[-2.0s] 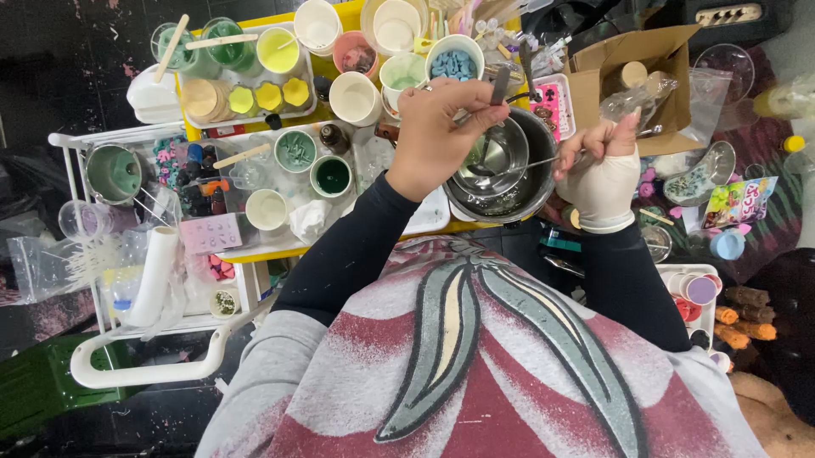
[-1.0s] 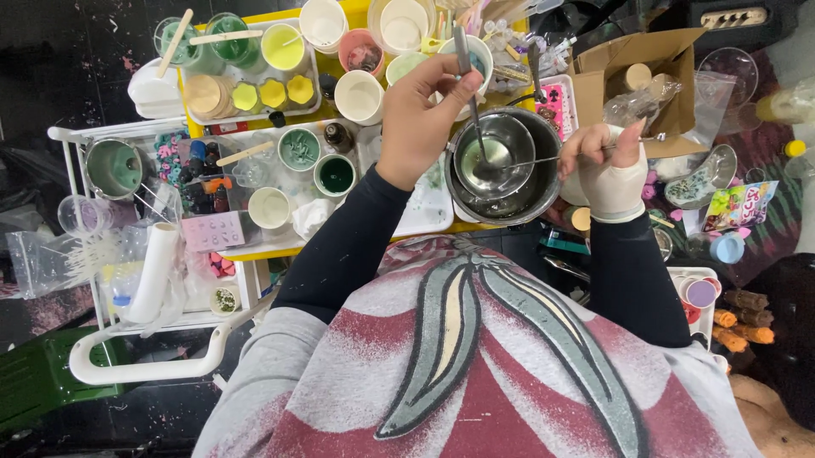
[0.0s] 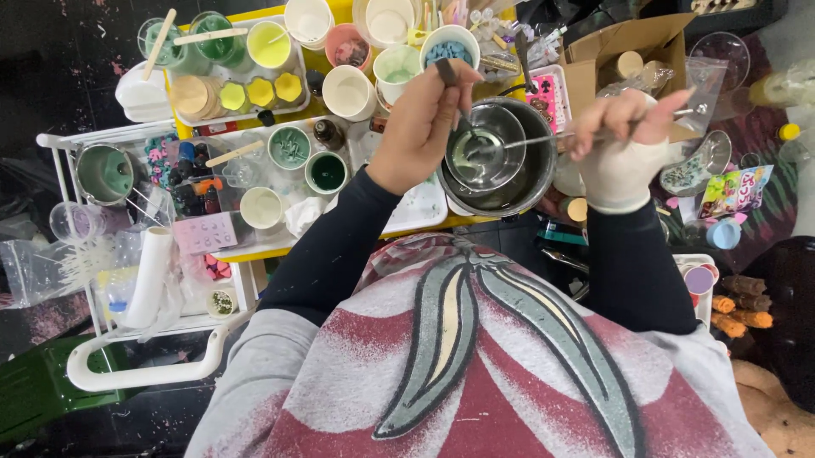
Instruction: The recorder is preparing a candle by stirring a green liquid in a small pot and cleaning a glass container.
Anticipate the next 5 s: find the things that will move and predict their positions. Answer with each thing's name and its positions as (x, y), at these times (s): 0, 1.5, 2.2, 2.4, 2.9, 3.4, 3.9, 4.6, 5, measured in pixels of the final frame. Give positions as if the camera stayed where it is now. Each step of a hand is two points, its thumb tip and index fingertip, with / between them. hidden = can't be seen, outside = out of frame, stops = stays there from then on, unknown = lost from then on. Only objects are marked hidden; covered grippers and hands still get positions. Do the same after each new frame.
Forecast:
metal spoon: (462, 114) (458, 114) (452, 117) (458, 112) (461, 112) (448, 109) (459, 214) (450, 186) (442, 169)
long thin metal stirrer: (579, 132) (563, 142) (558, 133) (573, 137) (575, 131) (574, 142) (518, 203) (520, 206) (510, 202)
left hand: (454, 88)/(472, 73) (454, 82)/(463, 81) (448, 88)/(460, 79) (456, 85)/(467, 73) (458, 80)/(470, 71) (438, 79)/(449, 70) (464, 219)/(470, 219) (443, 192)/(457, 194) (420, 165)/(431, 161)
right hand: (689, 99)/(620, 148) (641, 98)/(596, 149) (641, 94)/(592, 146) (663, 89)/(609, 147) (667, 83)/(610, 141) (668, 96)/(612, 152) (538, 274)/(534, 246) (504, 276)/(518, 239) (490, 257)/(507, 232)

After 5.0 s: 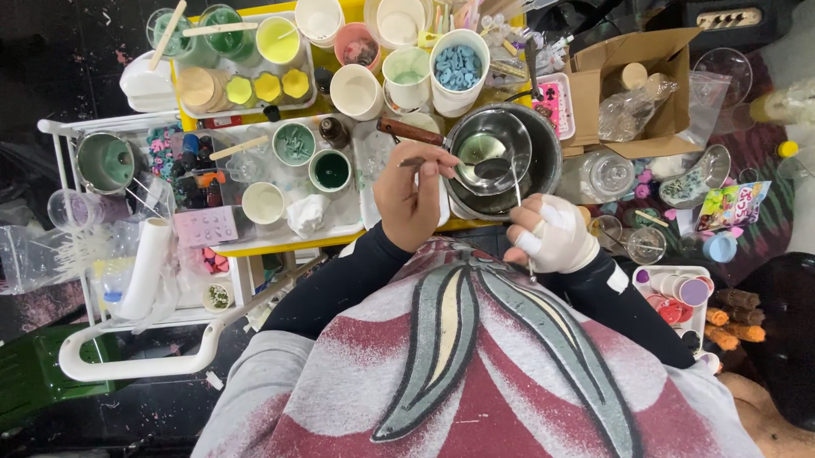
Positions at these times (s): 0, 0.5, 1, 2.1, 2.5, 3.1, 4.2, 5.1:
metal spoon: (456, 167) (392, 173) (187, 206) (236, 167) (251, 178) stops
long thin metal stirrer: (520, 204) (582, 167) (583, 159) (586, 168) (576, 159) (572, 176) (552, 167) (548, 130)
small steel pot with wooden handle: (490, 151) (490, 151) (490, 151) (490, 151) (490, 151) (499, 163) stops
left hand: (433, 162)/(444, 159) (339, 170)/(339, 160) (135, 194)/(138, 183) (251, 154)/(216, 143) (354, 162)/(336, 142) (433, 153)/(429, 144) (435, 164)/(431, 152) (517, 152)/(515, 146)
right hand: (496, 258)/(515, 233) (656, 171)/(597, 189) (679, 167)/(615, 187) (678, 180)/(616, 190) (659, 169)/(600, 176) (606, 198)/(586, 189) (584, 157)/(579, 153) (567, 110)/(561, 118)

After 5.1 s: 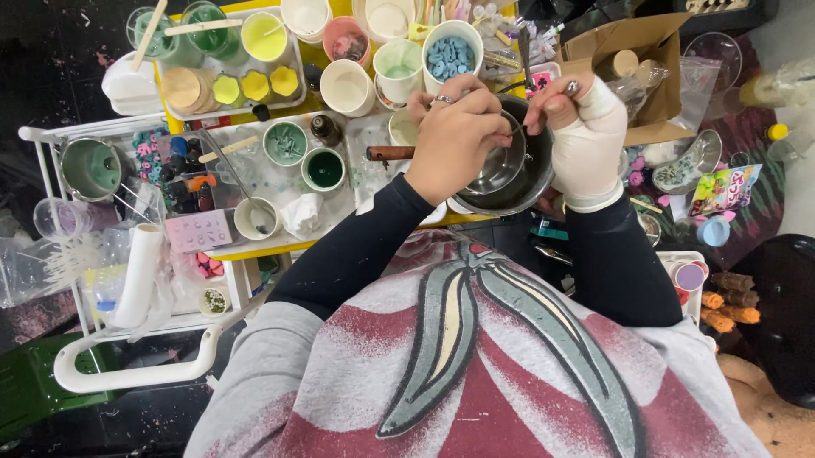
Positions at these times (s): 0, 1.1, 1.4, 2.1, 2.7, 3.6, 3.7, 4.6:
long thin metal stirrer: (535, 117) (551, 113) (553, 117) (608, 110) (532, 160) (553, 145) (554, 143) (562, 140)
left hand: (505, 141)/(503, 135) (503, 154)/(503, 153) (507, 165)/(502, 159) (485, 174)/(482, 176) (461, 160)/(492, 145) (454, 161)/(484, 148) (456, 162)/(485, 145) (481, 145)/(496, 107)
right hand: (553, 96)/(547, 104) (595, 74)/(587, 78) (595, 85)/(587, 90) (726, 72)/(698, 78) (566, 180)/(558, 169) (600, 153)/(589, 150) (612, 146)/(594, 145) (629, 129)/(599, 137)

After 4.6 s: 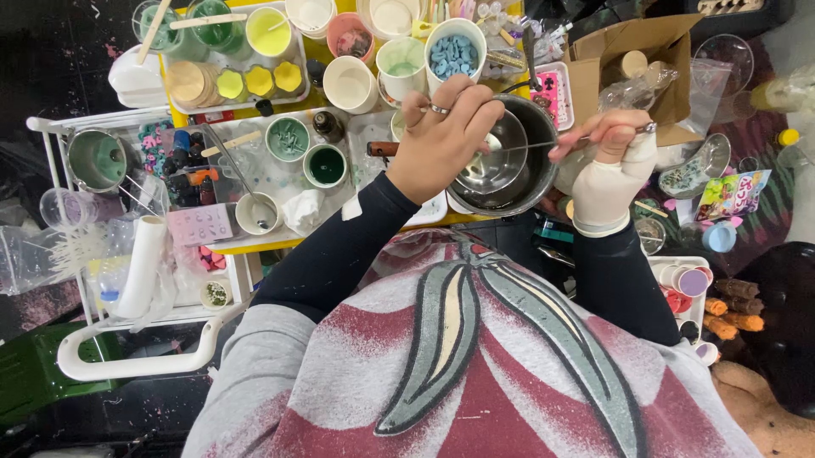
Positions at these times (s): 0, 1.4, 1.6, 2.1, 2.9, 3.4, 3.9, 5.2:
long thin metal stirrer: (563, 141) (554, 145) (540, 154) (545, 145) (553, 140) (544, 156) (544, 157) (554, 162)
left hand: (481, 145)/(497, 107) (375, 135)/(372, 130) (328, 142)/(325, 135) (307, 226)/(286, 205) (310, 226)/(320, 215) (291, 180)/(286, 186) (284, 177)/(282, 175) (468, 175)/(482, 164)
right hand: (631, 131)/(601, 138) (589, 125)/(575, 135) (579, 136)/(565, 145) (587, 125)/(574, 138) (594, 125)/(584, 133) (582, 135)/(574, 141) (577, 138)/(570, 140) (591, 146)/(582, 149)

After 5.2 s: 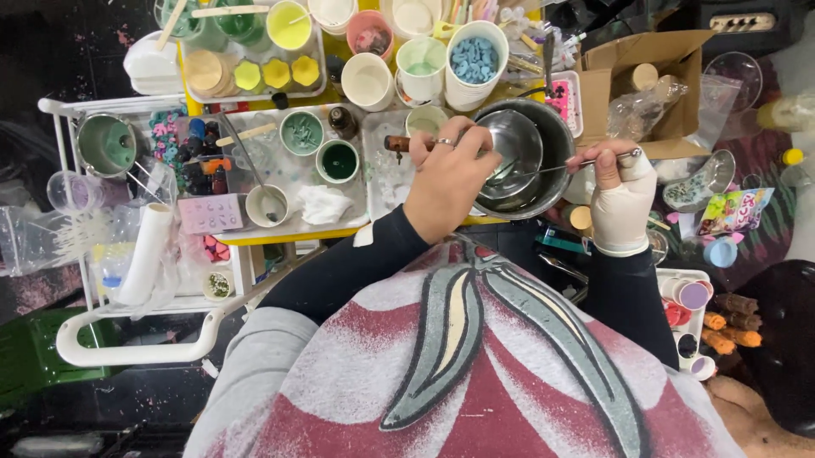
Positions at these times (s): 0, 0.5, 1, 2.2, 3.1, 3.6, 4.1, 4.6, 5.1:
long thin metal stirrer: (567, 167) (568, 164) (557, 150) (554, 165) (559, 162) (557, 168) (548, 178) (549, 173) (541, 186)
left hand: (483, 174)/(497, 165) (438, 160)/(422, 145) (437, 167)/(430, 147) (421, 168)/(430, 152) stops
right hand: (606, 153)/(596, 156) (609, 157)/(597, 155) (603, 142)/(593, 142) (584, 163)/(573, 164) (584, 162)/(574, 165) (582, 162)/(570, 165) (576, 172)/(565, 176) (577, 164)/(567, 170) (560, 179)/(551, 183)

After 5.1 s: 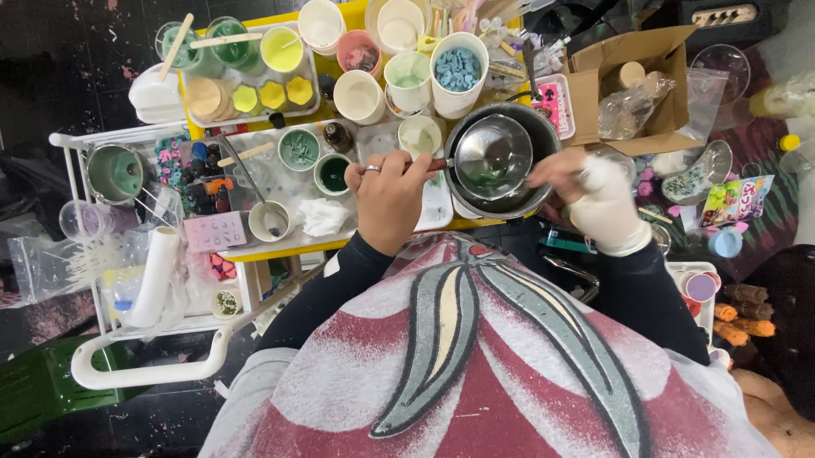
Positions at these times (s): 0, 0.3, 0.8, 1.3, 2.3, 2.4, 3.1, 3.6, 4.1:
long thin metal stirrer: (537, 178) (537, 182) (528, 183) (531, 193) (534, 209) (533, 210) (557, 190) (561, 182) (555, 197)
right hand: (556, 170)/(547, 174) (558, 174)/(547, 179) (541, 183)/(535, 188) (555, 209)/(543, 207) (556, 227)/(553, 223) (550, 231)/(552, 228) (578, 207)/(581, 204) (592, 204)/(592, 206) (577, 213)/(580, 211)

